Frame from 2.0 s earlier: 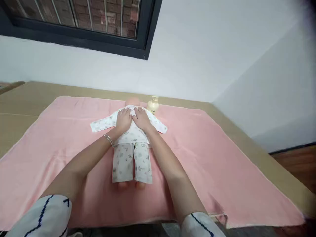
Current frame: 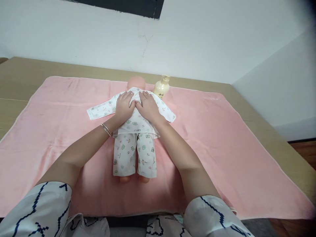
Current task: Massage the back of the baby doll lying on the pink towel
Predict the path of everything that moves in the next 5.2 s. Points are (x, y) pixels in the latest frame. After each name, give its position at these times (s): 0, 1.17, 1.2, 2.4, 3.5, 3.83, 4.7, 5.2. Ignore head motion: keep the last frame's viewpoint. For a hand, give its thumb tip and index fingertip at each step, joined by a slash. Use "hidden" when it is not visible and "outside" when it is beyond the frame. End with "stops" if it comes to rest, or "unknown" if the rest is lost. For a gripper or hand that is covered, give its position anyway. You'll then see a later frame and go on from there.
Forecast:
right hand: (137, 101)/(139, 92) (137, 100)/(140, 94) (137, 100)/(140, 93) (137, 100)/(141, 93) (138, 100)/(140, 103) (138, 99)/(139, 92) (137, 101)/(139, 97) (140, 98)/(139, 91)

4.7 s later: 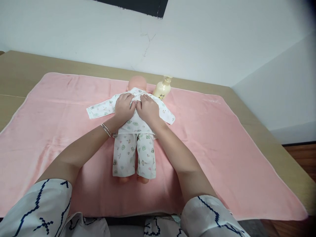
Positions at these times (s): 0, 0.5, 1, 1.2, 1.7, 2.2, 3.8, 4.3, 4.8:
left hand: (134, 101)/(136, 97) (135, 101)/(133, 93) (133, 100)/(133, 94) (134, 100)/(133, 95) (153, 103)/(153, 89) (153, 59)/(163, 63) (114, 76)/(133, 57) (189, 154)/(187, 111) (102, 80)/(112, 21)
right hand: (138, 101)/(140, 97) (141, 98)/(140, 91) (139, 100)/(137, 92) (138, 101)/(135, 94) (161, 84)/(159, 76) (164, 81)/(163, 71) unknown

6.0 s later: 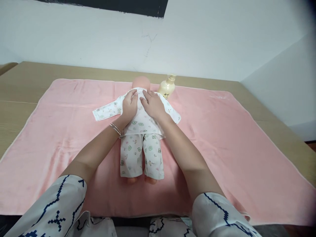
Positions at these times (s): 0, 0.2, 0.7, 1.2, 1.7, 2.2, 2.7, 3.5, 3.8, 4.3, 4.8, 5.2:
left hand: (136, 93)/(138, 91) (136, 95)/(139, 93) (137, 98)/(137, 93) stops
right hand: (141, 98)/(143, 91) (137, 105)/(134, 96) (142, 99)/(143, 93) (142, 101)/(144, 95) (142, 100)/(143, 92) (143, 100)/(143, 91) (142, 101)/(143, 93) (143, 100)/(141, 93) (142, 100)/(142, 92) (143, 100)/(141, 91) (143, 100)/(145, 96) (143, 100)/(148, 93)

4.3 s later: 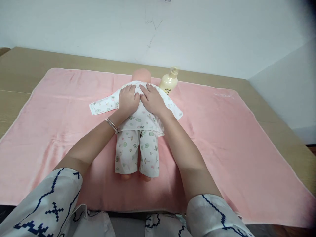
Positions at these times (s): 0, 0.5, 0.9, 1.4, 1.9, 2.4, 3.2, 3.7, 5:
left hand: (136, 93)/(136, 86) (135, 94)/(137, 90) (136, 94)/(137, 88) (135, 94)/(135, 87) (135, 94)/(134, 88) (135, 95)/(138, 93) (136, 93)/(137, 87) (135, 94)/(138, 89) (137, 94)/(139, 94)
right hand: (142, 95)/(141, 85) (142, 94)/(145, 90) (142, 95)/(148, 87) (142, 95)/(147, 87) (142, 95)/(145, 92) (141, 96)/(143, 96) (141, 95)/(145, 86) (140, 95)/(142, 87) (142, 98)/(140, 96)

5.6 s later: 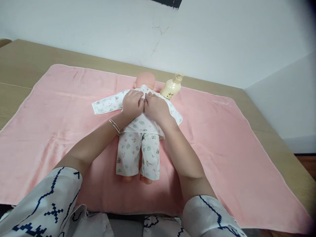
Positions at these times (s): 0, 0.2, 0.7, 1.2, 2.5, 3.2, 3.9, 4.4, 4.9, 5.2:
left hand: (141, 98)/(144, 97) (139, 95)/(141, 93) (139, 95)/(141, 90) (140, 98)/(143, 94) (140, 97)/(143, 93) (139, 98)/(141, 94) (140, 97)/(142, 90) (139, 97)/(142, 90) (140, 97)/(142, 91) (140, 96)/(141, 94)
right hand: (146, 100)/(143, 97) (146, 96)/(146, 92) (145, 96)/(147, 88) (146, 98)/(144, 92) (145, 97)/(144, 93) (146, 97)/(147, 96) (145, 97)/(147, 88) (145, 98)/(144, 90) stops

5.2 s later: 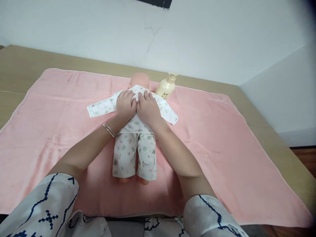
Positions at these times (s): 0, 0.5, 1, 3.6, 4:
left hand: (135, 97)/(136, 95) (134, 96)/(135, 92) (138, 87)/(137, 84) (151, 94)/(170, 100) (122, 75)/(130, 74)
right hand: (139, 101)/(140, 92) (140, 99)/(136, 93) (162, 86)/(157, 77) (145, 119)/(140, 80) (134, 107)/(127, 97)

